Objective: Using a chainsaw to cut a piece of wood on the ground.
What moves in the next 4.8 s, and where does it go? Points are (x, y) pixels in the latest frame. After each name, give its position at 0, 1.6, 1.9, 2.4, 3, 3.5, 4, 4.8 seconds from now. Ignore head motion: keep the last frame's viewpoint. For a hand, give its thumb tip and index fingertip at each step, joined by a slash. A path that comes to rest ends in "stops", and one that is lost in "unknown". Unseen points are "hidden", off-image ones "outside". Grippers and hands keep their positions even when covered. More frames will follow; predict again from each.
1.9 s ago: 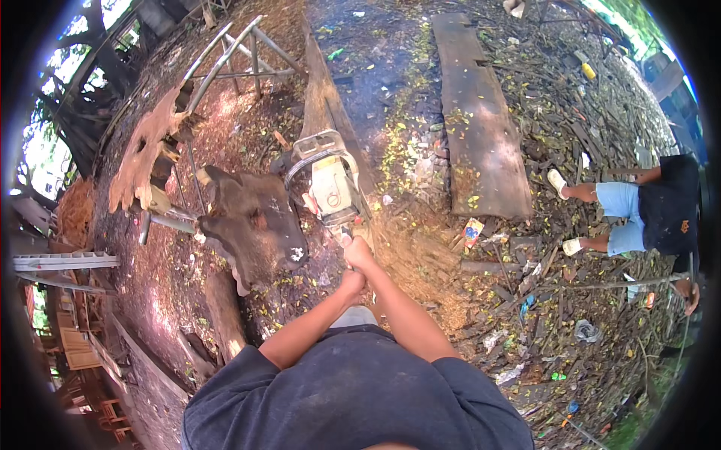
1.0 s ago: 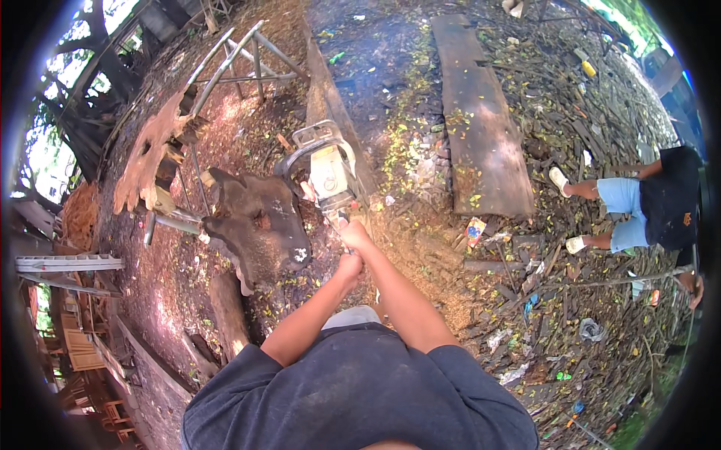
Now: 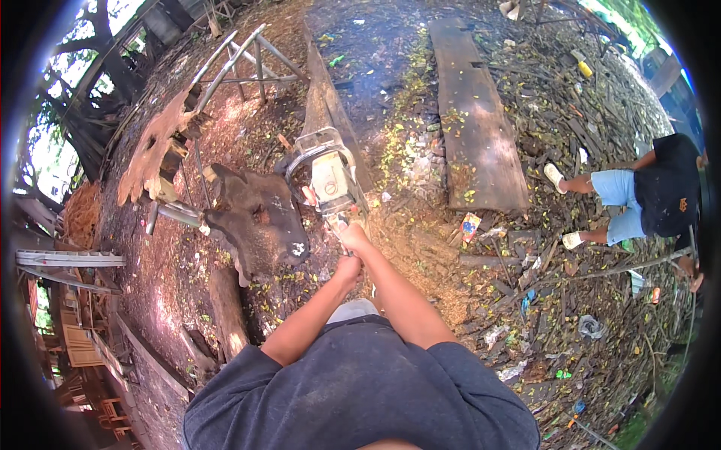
white and orange chainsaw: (329, 179) (334, 204) (339, 209) (342, 219) (347, 225) (345, 230) (348, 235) (351, 247)
left hand: (361, 253)/(362, 255) (370, 283)/(369, 283) (372, 284)/(373, 286) (373, 286)/(375, 295) (378, 296)/(379, 300) (379, 298)/(380, 303) (380, 302)/(380, 308) (376, 325)/(377, 323)
right hand: (339, 220)/(341, 235) (347, 247)/(347, 262) (348, 248)/(349, 263) (349, 260)/(351, 272) (355, 263)/(356, 280) (354, 270)/(353, 284) (356, 273)/(355, 287) (362, 291)/(366, 299)

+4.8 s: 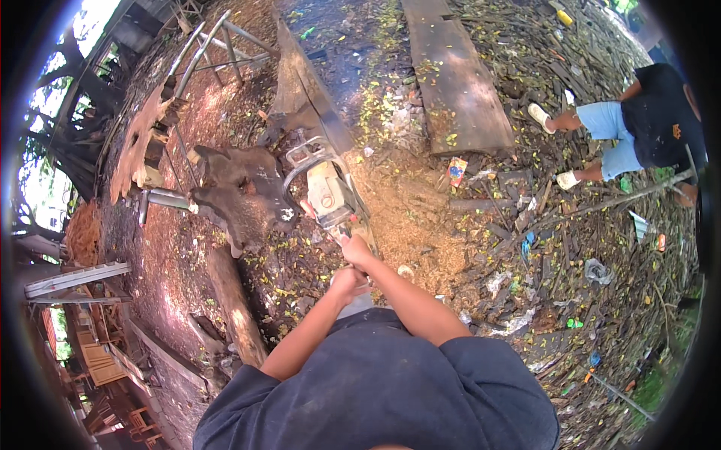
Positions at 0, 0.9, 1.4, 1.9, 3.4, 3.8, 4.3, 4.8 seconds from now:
white and orange chainsaw: (324, 189) (339, 219) (341, 220) (344, 223) (347, 227) (331, 197) (327, 191) (338, 207)
left hand: (358, 267)/(359, 264) (339, 171)/(329, 180) (339, 174)/(332, 181) (340, 176)/(335, 185) unknown
right hand: (341, 233)/(347, 243) (359, 262)/(368, 267) (360, 263)/(369, 268) (362, 263)/(371, 268) (364, 266)/(373, 270) (350, 239)/(358, 244) (346, 229)/(354, 236) (355, 245)/(363, 251)

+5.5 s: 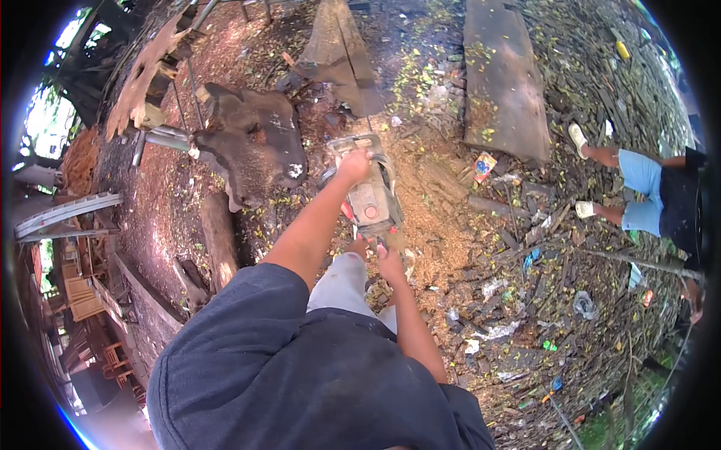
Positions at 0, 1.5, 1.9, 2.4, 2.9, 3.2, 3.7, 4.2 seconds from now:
white and orange chainsaw: (367, 195) (371, 207) (372, 210) (371, 210) (374, 217) (377, 226) (388, 262) (373, 236)
left hand: (370, 152)/(364, 153) (375, 165)/(369, 164) (382, 168)/(373, 169) (385, 168)/(374, 171) (387, 182)/(373, 185) (391, 190)/(376, 193) (404, 229)/(386, 231) (391, 198)/(373, 201)
right hand: (379, 242)/(386, 248) (384, 253)/(391, 257) (385, 256)/(391, 260) (384, 257)/(390, 261) (386, 266)/(393, 268) (379, 277)/(393, 275) (397, 306)/(406, 299) (382, 283)/(392, 276)

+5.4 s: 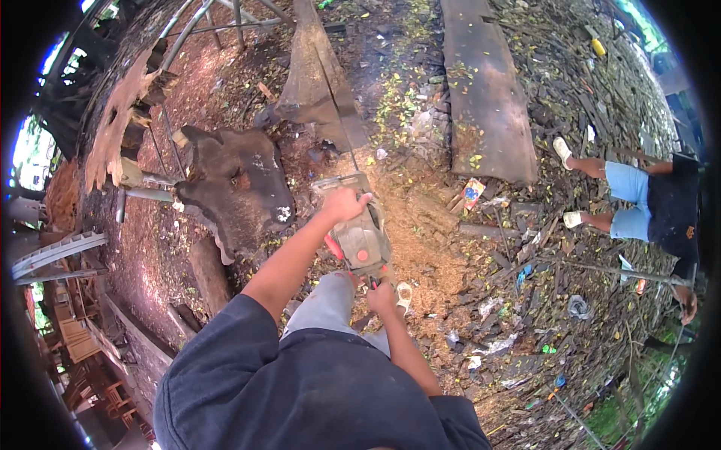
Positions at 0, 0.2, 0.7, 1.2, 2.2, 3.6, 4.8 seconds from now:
white and orange chainsaw: (356, 233) (354, 222) (329, 161) (332, 155) (337, 188) (351, 219) (334, 166)
left hand: (368, 195)/(353, 194) (355, 222)/(346, 209) (373, 252)/(365, 242) (373, 240)/(370, 244) (382, 269)/(383, 274) (389, 299)/(390, 305) (374, 257)/(376, 261)
right hand: (372, 286)/(379, 282) (370, 276)/(377, 271) (339, 216)/(350, 221) (343, 199)/(347, 214) (353, 230)/(355, 245) (362, 261)/(366, 271) (349, 217)/(355, 226)

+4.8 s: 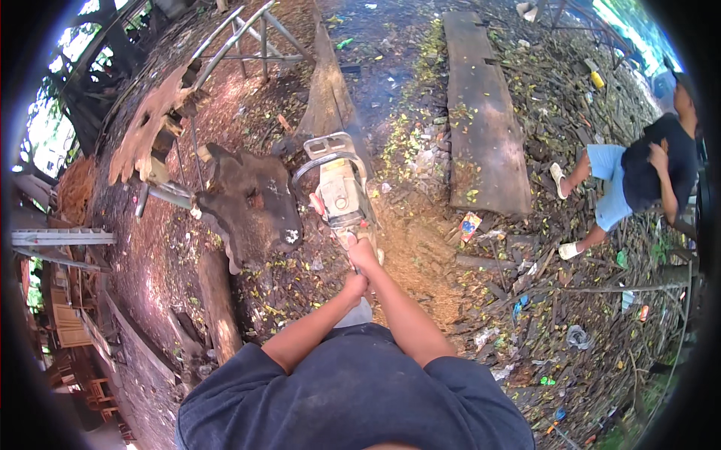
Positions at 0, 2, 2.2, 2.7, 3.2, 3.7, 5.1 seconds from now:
white and orange chainsaw: (339, 188) (332, 151) (330, 155) (334, 162) (336, 172) (339, 180) (346, 203)
left hand: (369, 269)/(370, 272) (364, 224)/(364, 231) (360, 228)/(361, 235) (363, 239)/(362, 244) (367, 248)/(364, 252) (370, 256)/(366, 261) (376, 279)/(373, 281)
right hand: (349, 233)/(354, 243) (341, 193)/(344, 207) (339, 195)/(341, 211) (341, 205)/(342, 221) (344, 215)/(344, 229) (346, 222)/(346, 237) (352, 242)/(352, 257)

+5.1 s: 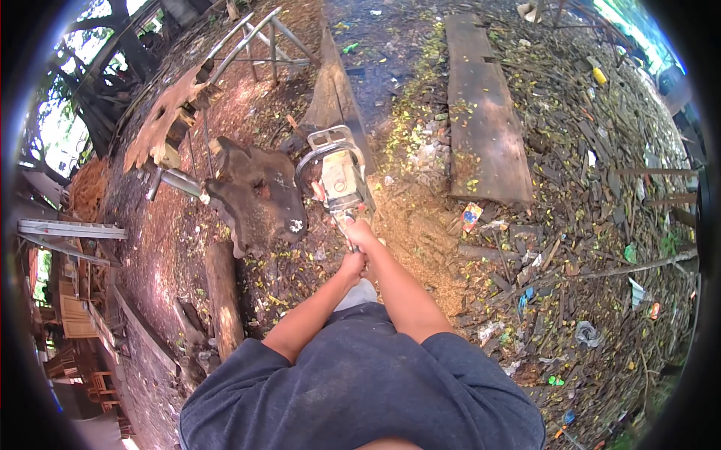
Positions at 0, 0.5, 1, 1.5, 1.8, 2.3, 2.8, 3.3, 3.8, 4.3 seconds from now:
white and orange chainsaw: (339, 175) (341, 181) (344, 190) (344, 199) (348, 207) (345, 193) (331, 156) (327, 128) (321, 117) (325, 117)
left hand: (368, 250)/(365, 252) (370, 257)/(368, 258) (373, 267)/(369, 268) (376, 273)/(371, 277) (377, 279)/(375, 282) (373, 269)/(372, 272) (359, 223)/(359, 229) (353, 196)/(354, 202) (349, 179)/(349, 185) (349, 178)/(350, 185)
right hand: (346, 214)/(345, 228) (348, 221)/(348, 235) (350, 231)/(350, 245) (352, 239)/(352, 253) (355, 247)/(355, 261) (353, 234)/(353, 250) (341, 197)/(344, 209) (335, 165)/(341, 176) (332, 154)/(337, 165) (331, 154)/(332, 168)

